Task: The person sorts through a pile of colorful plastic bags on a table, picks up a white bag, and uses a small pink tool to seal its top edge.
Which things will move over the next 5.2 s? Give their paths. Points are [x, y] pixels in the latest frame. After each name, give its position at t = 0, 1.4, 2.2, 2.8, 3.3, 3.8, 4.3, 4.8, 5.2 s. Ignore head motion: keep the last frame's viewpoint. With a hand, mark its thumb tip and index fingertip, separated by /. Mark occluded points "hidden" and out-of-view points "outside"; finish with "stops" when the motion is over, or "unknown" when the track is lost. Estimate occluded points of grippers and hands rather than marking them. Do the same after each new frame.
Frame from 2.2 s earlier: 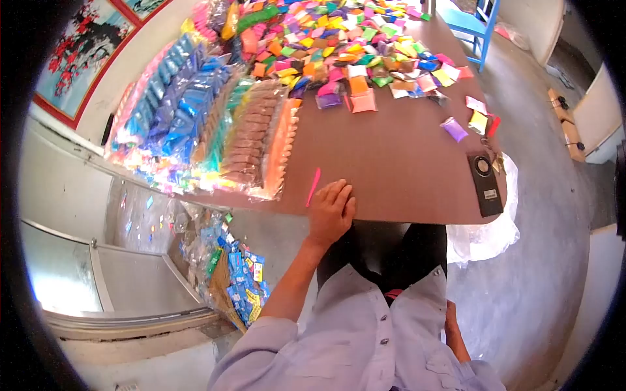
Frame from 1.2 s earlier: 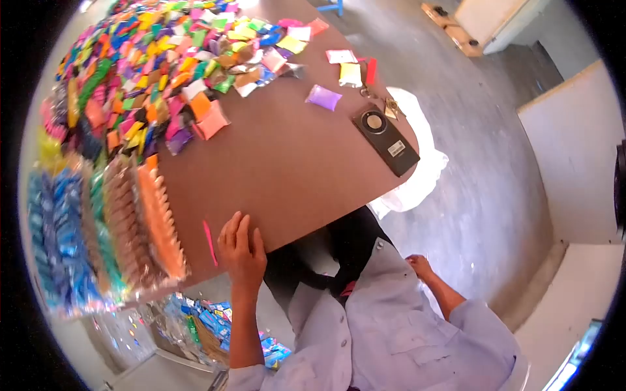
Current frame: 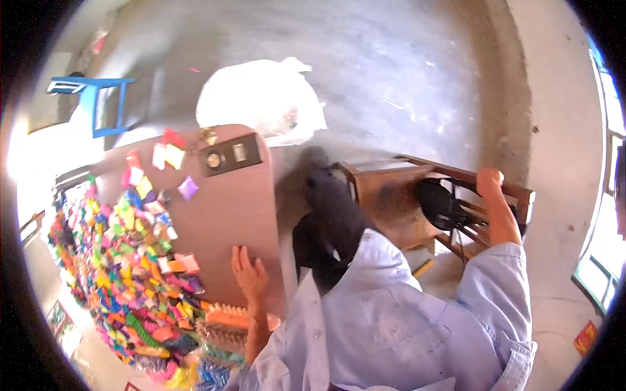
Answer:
brown wooden chair: [425, 207] [467, 119] [436, 20] outside outside outside outside outside outside
left hand: [254, 260]/[242, 248] [324, 94]/[321, 99] [298, 55]/[295, 62] [260, 44]/[258, 50] [248, 24]/[250, 29] [216, 41]/[220, 45] [168, 59]/[171, 63] [170, 48]/[176, 48] [169, 68]/[175, 68]
right hand: [481, 184]/[482, 180] [506, 151]/[505, 141] [481, 10]/[487, 11] outside outside outside outside outside outside

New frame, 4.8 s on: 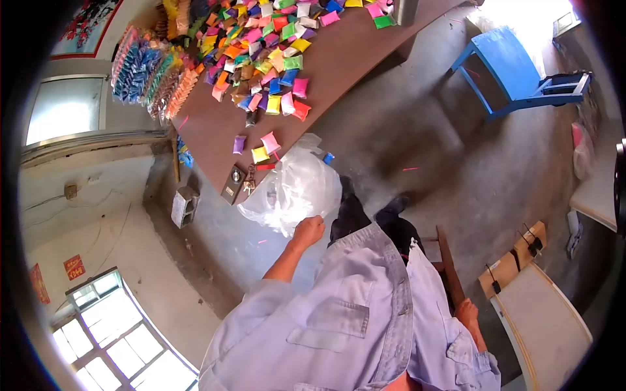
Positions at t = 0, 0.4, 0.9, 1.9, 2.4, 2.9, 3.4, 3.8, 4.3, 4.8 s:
brown wooden chair: [445, 269] [442, 259] [432, 239] [434, 187] [442, 177] [454, 208] [457, 207] hidden hidden hidden
left hand: [322, 223]/[320, 224] [311, 209]/[310, 209] [299, 180]/[299, 179] [324, 147]/[324, 146] [340, 139]/[340, 134] [352, 137]/[351, 131] [361, 126]/[360, 124] [351, 131]/[350, 128] [305, 141]/[299, 137] [272, 148]/[253, 142]
right hand: [457, 308]/[463, 306] [456, 296]/[465, 290] [455, 274]/[462, 260] [453, 218]/[458, 214] [463, 185]/[466, 184] [464, 227]/[470, 230] [466, 227]/[474, 232] [472, 220]/[482, 223] [375, 119]/[376, 114] [322, 117]/[316, 104]

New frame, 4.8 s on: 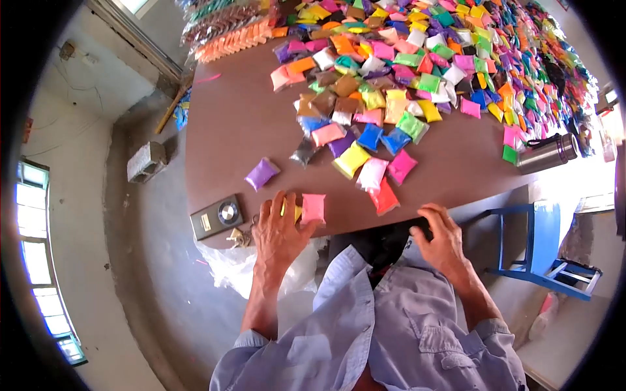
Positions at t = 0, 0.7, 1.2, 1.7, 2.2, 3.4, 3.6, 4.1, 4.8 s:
magenta clay packet: [401, 166] [412, 139] [416, 146] stops
pink clay packet: [313, 207] [405, 100] [426, 94] hidden hidden hidden hidden hidden hidden
yellow clay packet: [294, 211] [367, 142] [411, 101] [411, 101] [411, 101] hidden hidden hidden hidden
yellow clay packet: [351, 159] [418, 105] [456, 122] [462, 147] stops
left hand: [315, 222]/[294, 194] [409, 110]/[384, 70] [309, 64]/[289, 59] [375, 39]/[355, 33] [455, 13]/[436, 4] outside outside [473, 85]/[480, 62] [410, 25]/[401, 5]
right hand: [414, 232]/[420, 212] [416, 146]/[426, 116] [475, 111]/[479, 104] [474, 90]/[485, 87] [506, 83]/[521, 98] [444, 2]/outside [465, 26]/[466, 16] [485, 77]/[494, 81] [446, 20]/[441, 16]

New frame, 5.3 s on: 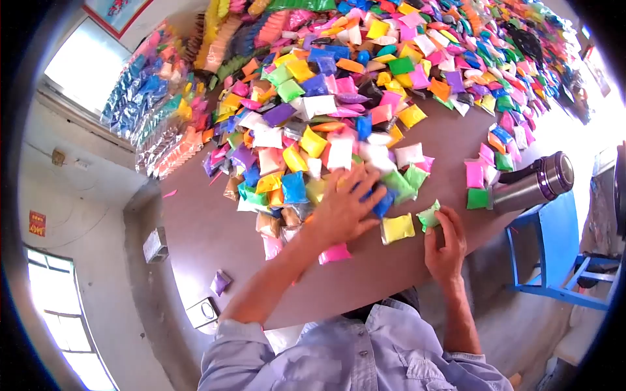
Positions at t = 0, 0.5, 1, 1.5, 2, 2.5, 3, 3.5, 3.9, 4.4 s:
red clay packet: [298, 255] [298, 255] [298, 255] [298, 255] [298, 255] [298, 255] [279, 209] [292, 204] stops
light green clay packet: [428, 215] [430, 214] [428, 219] [429, 222] [424, 230] [416, 231] [411, 234] [412, 226] [411, 222] [405, 232]
left hand: [373, 222]/[382, 191] [316, 133]/[309, 105] [324, 266]/[309, 229] [309, 194]/[302, 177] [368, 246]/[370, 227] [354, 222]/[350, 205] [287, 216]/[259, 199] [182, 206]/[176, 197] [175, 201]/[176, 202] [218, 218]/[218, 219]
right hand: [431, 228]/[438, 211] [428, 229]/[441, 207] [427, 229]/[441, 208] [427, 228]/[441, 209] [417, 238]/[431, 213] [413, 239]/[425, 213] [415, 237]/[424, 213] [421, 236]/[429, 211] [424, 236]/[429, 211] [417, 234]/[424, 213]

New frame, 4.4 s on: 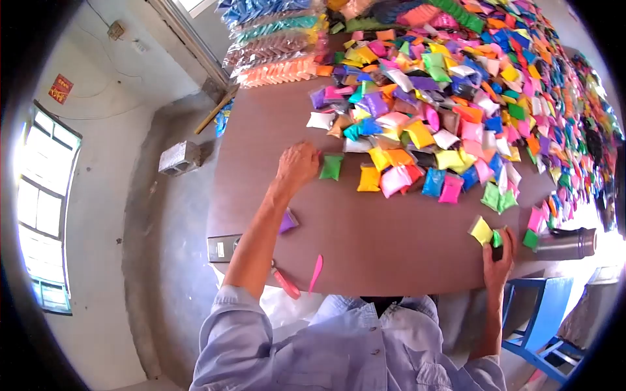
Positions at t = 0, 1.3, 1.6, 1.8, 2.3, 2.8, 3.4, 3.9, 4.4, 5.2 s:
pink plastic clay knife: hidden [377, 240] [377, 238] [375, 239] [374, 238] [374, 236] [361, 227] [349, 241] stops
white clay packet: [513, 174] [513, 174] [513, 174] [513, 174] [513, 174] [513, 174] [515, 177] [395, 250] [396, 256] [407, 258]
left hand: [314, 152]/[311, 153] [377, 247]/[378, 240] [377, 246]/[377, 239] [375, 247]/[376, 240] [372, 246]/[374, 240] [373, 245]/[376, 237] [362, 238]/[363, 231] [406, 266]/[399, 259] [405, 264]/[398, 263] [408, 268]/[403, 264]
right hand: [491, 246]/[503, 231] [498, 248]/[509, 236] [496, 249]/[507, 235] [495, 249]/[508, 236] [496, 249]/[509, 235] [504, 238]/[515, 228] [512, 201]/[518, 193] [412, 269]/[409, 257] [412, 272]/[411, 257] [420, 268]/[416, 265]

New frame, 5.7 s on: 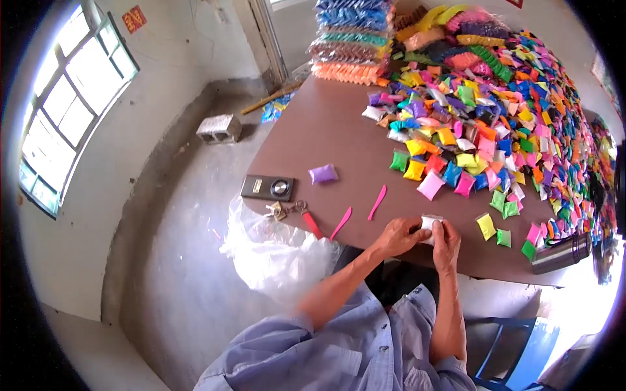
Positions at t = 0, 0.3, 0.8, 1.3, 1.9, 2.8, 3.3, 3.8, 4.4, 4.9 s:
white clay packet: [430, 228] [434, 229] [439, 229] [432, 233] [436, 222] [447, 228] [438, 236] stops
left hand: [428, 232]/[418, 231] [432, 228]/[422, 229] [432, 224]/[423, 227] [429, 215]/[426, 217] [441, 216]/[438, 218] [456, 218]/[448, 226] [445, 222]/[439, 228] stops
right hand: [438, 222]/[433, 226] [440, 222]/[435, 225] [442, 222]/[437, 224] [439, 223]/[436, 221] [455, 219]/[447, 220] [461, 227]/[458, 228] [455, 229]/[453, 227] [458, 227]/[457, 221] stops

